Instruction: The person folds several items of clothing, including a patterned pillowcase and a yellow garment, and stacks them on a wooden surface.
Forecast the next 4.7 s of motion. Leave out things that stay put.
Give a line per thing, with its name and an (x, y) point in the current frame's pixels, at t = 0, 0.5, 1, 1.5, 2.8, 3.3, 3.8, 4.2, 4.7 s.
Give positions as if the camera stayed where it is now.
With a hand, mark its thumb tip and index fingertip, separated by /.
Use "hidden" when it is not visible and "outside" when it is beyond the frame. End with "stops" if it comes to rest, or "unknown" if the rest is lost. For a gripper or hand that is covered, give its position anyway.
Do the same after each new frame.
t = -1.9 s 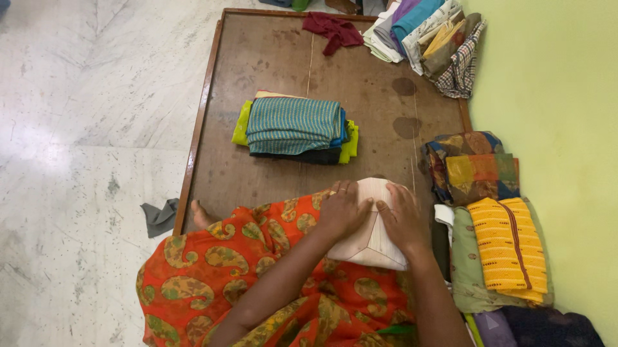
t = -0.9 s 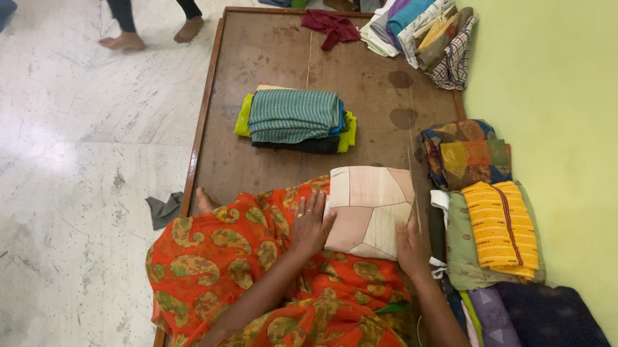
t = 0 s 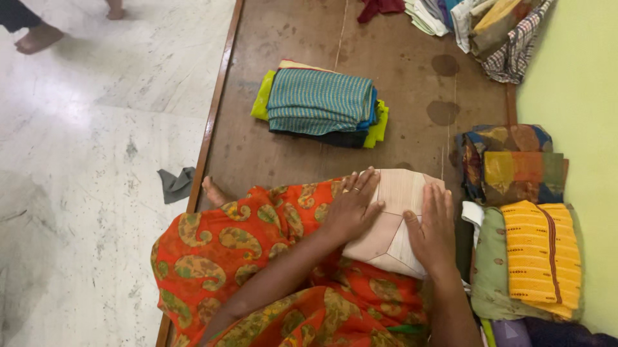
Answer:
beige and pink patterned pillowcase: (394, 222) (392, 224) (391, 229) (391, 230) (398, 250) (392, 246) (392, 246) (392, 244) (398, 251)
left hand: (384, 204)/(377, 175) (372, 188)/(369, 169) (353, 213)/(345, 186) (329, 232)/(348, 202) (405, 237)/(406, 201) (395, 237)/(398, 206) (390, 240)/(387, 205) (376, 242)/(369, 206) (393, 243)/(388, 206)
right hand: (407, 211)/(430, 184) (424, 190)/(418, 183) (443, 228)/(431, 224) (416, 266)/(453, 234) (402, 232)/(425, 201) (393, 229)/(416, 202) (394, 242)/(434, 213) (412, 257)/(445, 234) (430, 258)/(462, 227)

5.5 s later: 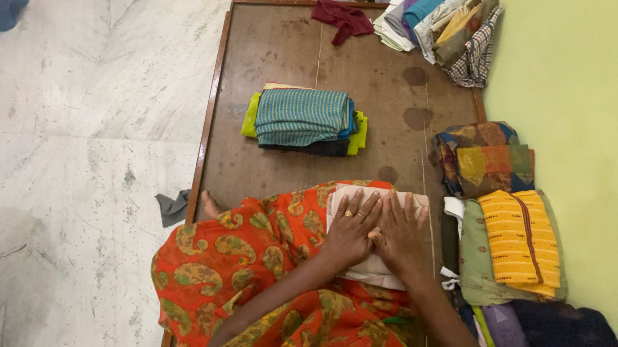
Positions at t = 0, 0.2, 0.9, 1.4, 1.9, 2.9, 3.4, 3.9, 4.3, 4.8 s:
left hand: (379, 231)/(378, 201) (375, 233)/(375, 204) (357, 253)/(358, 224) (269, 216)/(261, 193) (240, 203)/(224, 193) (188, 171)/(182, 164) (232, 197)/(226, 191) (198, 174)/(193, 168) (238, 196)/(236, 194) (257, 186)/(256, 183)
right hand: (367, 235)/(385, 198) (365, 241)/(385, 204) (369, 266)/(389, 230) (374, 274)/(395, 238) (374, 270)/(395, 236) (369, 265)/(392, 233) (372, 269)/(394, 237) (372, 269)/(395, 238) (373, 266)/(396, 235) (378, 267)/(398, 234)

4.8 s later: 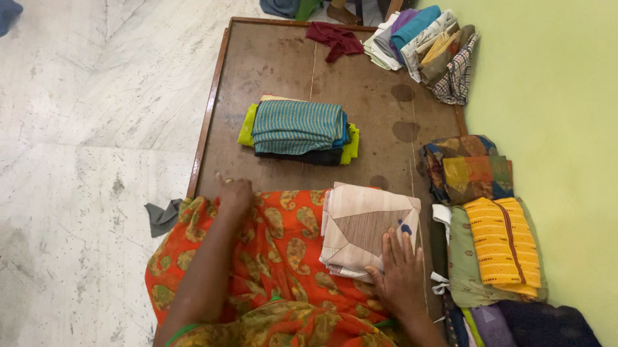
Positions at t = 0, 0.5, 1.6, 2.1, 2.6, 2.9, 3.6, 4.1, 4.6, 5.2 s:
beige and pink patterned pillowcase: (370, 231) (368, 228) (374, 236) (368, 235) (368, 236) (370, 236) (367, 234) (366, 234) (365, 228) (412, 211)
left hand: (251, 189)/(249, 186) (374, 216)/(375, 183) (366, 216)/(356, 190) (349, 239)/(341, 210) (334, 265)/(327, 233) (353, 227)/(344, 194) (367, 228)/(365, 202) (343, 248)/(333, 216) (341, 230)/(320, 209) (365, 216)/(364, 197)
right hand: (369, 266)/(388, 236) (359, 211)/(375, 184) (378, 213)/(400, 190) (378, 234)/(407, 209) (385, 266)/(412, 241) (397, 233)/(424, 202) (364, 228)/(390, 199) (374, 251)/(407, 226) (401, 233)/(400, 219) (438, 235)/(453, 217)

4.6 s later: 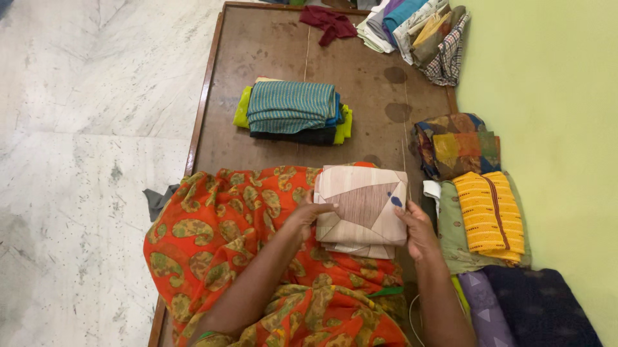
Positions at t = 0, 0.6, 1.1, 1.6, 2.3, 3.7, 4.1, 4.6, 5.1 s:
beige and pink patterned pillowcase: (361, 207) (403, 178) (363, 197) (362, 191) (361, 197) (360, 202) (347, 152) (301, 86) (296, 108)
left hand: (337, 209)/(316, 191) (358, 189)/(355, 170) (308, 212)/(321, 200) (372, 200)/(372, 172) (359, 194)/(350, 172) (332, 213)/(319, 205) (320, 172)/(318, 161) (278, 107)/(266, 97) (271, 127)/(254, 118)
right hand: (396, 210)/(396, 198) (429, 205)/(443, 186) (423, 242)/(408, 224) (353, 191)/(361, 167) (368, 190)/(382, 171) (410, 211)/(396, 208) (383, 175)/(378, 166) (318, 105)/(330, 93) (315, 125)/(330, 110)

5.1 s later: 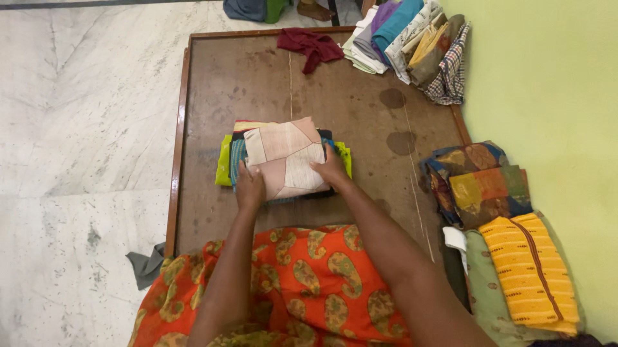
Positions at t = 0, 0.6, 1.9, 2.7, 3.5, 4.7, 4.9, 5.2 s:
yellow striped garment: (530, 272) (530, 272) (502, 230) (379, 301) (367, 281) (369, 268) (371, 269) (379, 286)
left hand: (259, 169)/(239, 159) (267, 231)/(249, 220) (270, 243)/(258, 241) (335, 262)/(329, 239) (331, 259)/(322, 234) (299, 247)/(305, 238) (328, 260)/(320, 242) (334, 276)/(325, 243)
right hand: (310, 162)/(326, 141) (399, 199)/(411, 182) (498, 249)/(490, 234) (377, 309)/(379, 266) (368, 271)/(389, 243) (449, 258)/(421, 249) (440, 248)/(419, 237) (425, 276)/(426, 241)

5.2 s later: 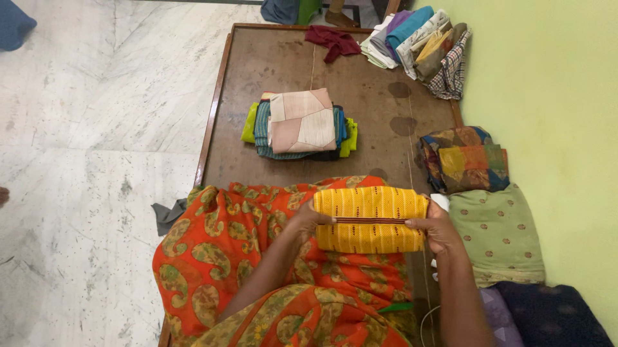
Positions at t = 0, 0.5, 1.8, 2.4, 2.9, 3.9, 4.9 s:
left hand: (334, 218)/(327, 195) (314, 217)/(323, 205) (337, 207)/(331, 187) (311, 206)/(308, 195) (328, 209)/(321, 189) (363, 220)/(364, 196) (325, 206)/(319, 188)
right hand: (408, 219)/(411, 195) (433, 226)/(429, 211) (375, 213)/(391, 193) (410, 223)/(397, 225) (403, 217)/(402, 200) (361, 218)/(367, 194) (400, 210)/(400, 200)

